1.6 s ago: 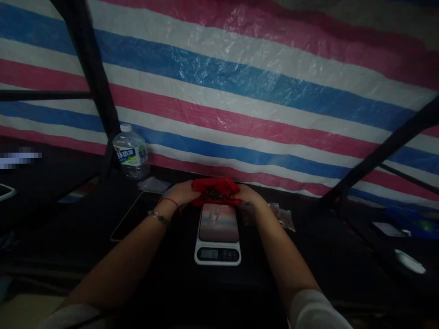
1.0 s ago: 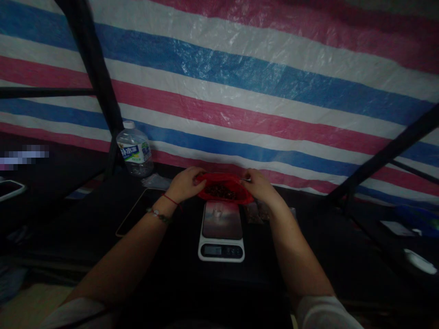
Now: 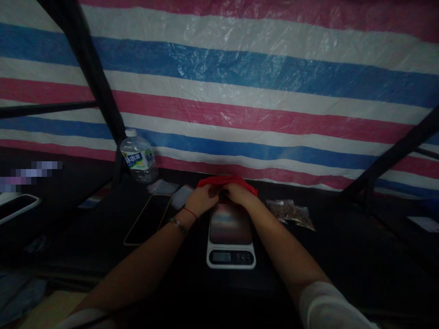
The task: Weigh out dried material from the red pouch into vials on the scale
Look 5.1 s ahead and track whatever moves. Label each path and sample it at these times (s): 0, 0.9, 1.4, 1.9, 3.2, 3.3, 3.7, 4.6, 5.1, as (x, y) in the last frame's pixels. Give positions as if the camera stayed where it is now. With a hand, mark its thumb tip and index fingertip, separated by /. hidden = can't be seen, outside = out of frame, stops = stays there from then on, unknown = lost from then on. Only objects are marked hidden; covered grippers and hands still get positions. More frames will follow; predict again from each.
right hand: (224, 195)/(218, 196) (223, 189)/(218, 188) (223, 185)/(215, 185) (220, 199)/(213, 192) (221, 187)/(213, 182) (221, 188)/(213, 184) (220, 187)/(214, 187) (224, 183)/(216, 181) (221, 186)/(214, 184)

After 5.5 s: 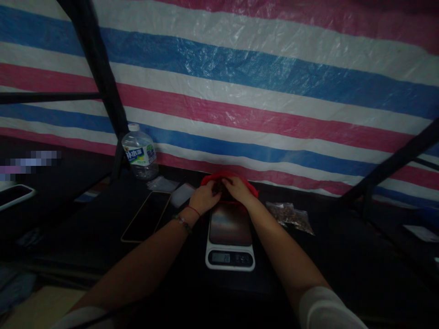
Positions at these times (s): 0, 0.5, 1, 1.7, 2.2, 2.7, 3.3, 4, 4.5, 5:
small clear vial: (217, 188) (216, 189) (217, 192) (227, 212) (227, 212) (227, 212) (227, 212) (227, 212) (225, 204) (224, 200)
small clear zip bag: hidden hidden hidden hidden hidden hidden hidden (220, 193) (210, 184) (210, 183)
left hand: (220, 193)/(216, 186) (218, 191)/(215, 183) (221, 200)/(221, 191) (210, 188)/(214, 181) unknown
right hand: (223, 181)/(218, 182) (227, 184)/(215, 182) (231, 185)/(223, 183) (227, 191)/(219, 192) (246, 207)/(240, 207) (241, 193)/(235, 195) (216, 197)/(210, 197) (228, 195)/(222, 193) (225, 211)/(220, 206) (228, 195)/(223, 189)

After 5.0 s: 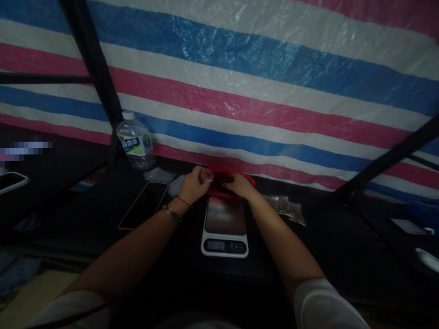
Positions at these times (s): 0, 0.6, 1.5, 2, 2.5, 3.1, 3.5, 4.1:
small clear vial: (221, 192) (220, 188) (221, 206) stops
small clear zip bag: (206, 175) (204, 175) (209, 178) (215, 186) (218, 188) (210, 181) stops
left hand: (209, 179)/(206, 174) (208, 178)/(204, 171) (215, 184)/(212, 175) (221, 192)/(220, 180) (223, 198)/(223, 182) (216, 187)/(213, 176) stops
right hand: (225, 187)/(219, 181) (220, 195)/(215, 186) (234, 190)/(230, 191) (219, 186)/(215, 190) (218, 194)/(218, 192) (226, 192)/(222, 191) (228, 191)/(225, 193) (232, 188)/(228, 190)

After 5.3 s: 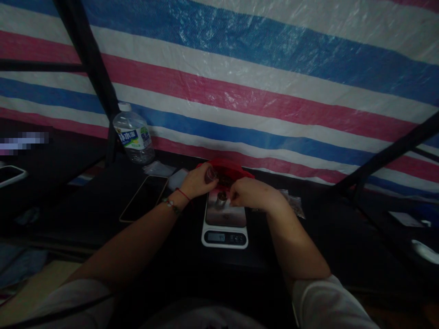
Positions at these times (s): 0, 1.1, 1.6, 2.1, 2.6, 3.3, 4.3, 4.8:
small clear vial: (221, 199) (221, 199) (221, 199) (221, 199) (223, 196) (226, 172) (221, 198) (221, 201)
left hand: (216, 181)/(215, 168) (216, 181)/(213, 170) (216, 181)/(214, 168) (216, 181)/(214, 169) (215, 179)/(214, 168) (222, 184)/(219, 175) (210, 172)/(206, 161) (217, 180)/(218, 164)
right hand: (232, 204)/(231, 204) (232, 189)/(228, 191) (233, 193)/(226, 196) (244, 193)/(235, 192) (227, 207)/(219, 196) (227, 181)/(222, 165) (223, 209)/(216, 197) (219, 177)/(219, 178)

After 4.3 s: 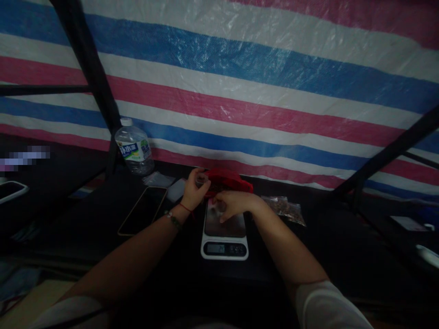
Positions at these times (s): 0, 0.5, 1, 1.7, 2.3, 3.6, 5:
small clear zip bag: (202, 179) (211, 190) (218, 188) (218, 187) (221, 187) (218, 192) (234, 171)
left hand: (208, 181)/(204, 170) (215, 189)/(217, 174) (217, 185)/(217, 183) (213, 180)/(212, 180) (213, 181)/(213, 183) (217, 186)/(217, 188) (208, 179)/(203, 167)
right hand: (222, 219)/(215, 206) (218, 187)/(218, 188) (224, 183)/(223, 180) (224, 180)/(224, 181) (227, 179)/(228, 181) (219, 186)/(218, 187) (233, 174)/(232, 169)

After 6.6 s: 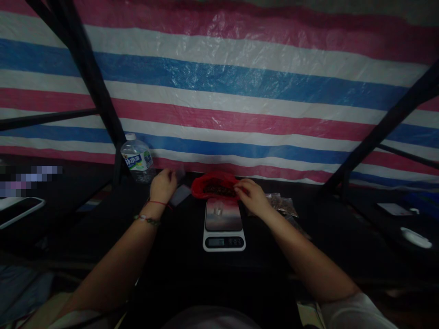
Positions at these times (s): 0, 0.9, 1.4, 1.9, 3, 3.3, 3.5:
small clear zip bag: (176, 173) (235, 180) (227, 185) (213, 183) (212, 186) stops
right hand: (235, 189)/(232, 188) (241, 186)/(243, 184) (234, 190)/(235, 189) (215, 189)/(216, 191) (219, 190)/(218, 194) (222, 188)/(221, 191) (224, 185)/(222, 187)

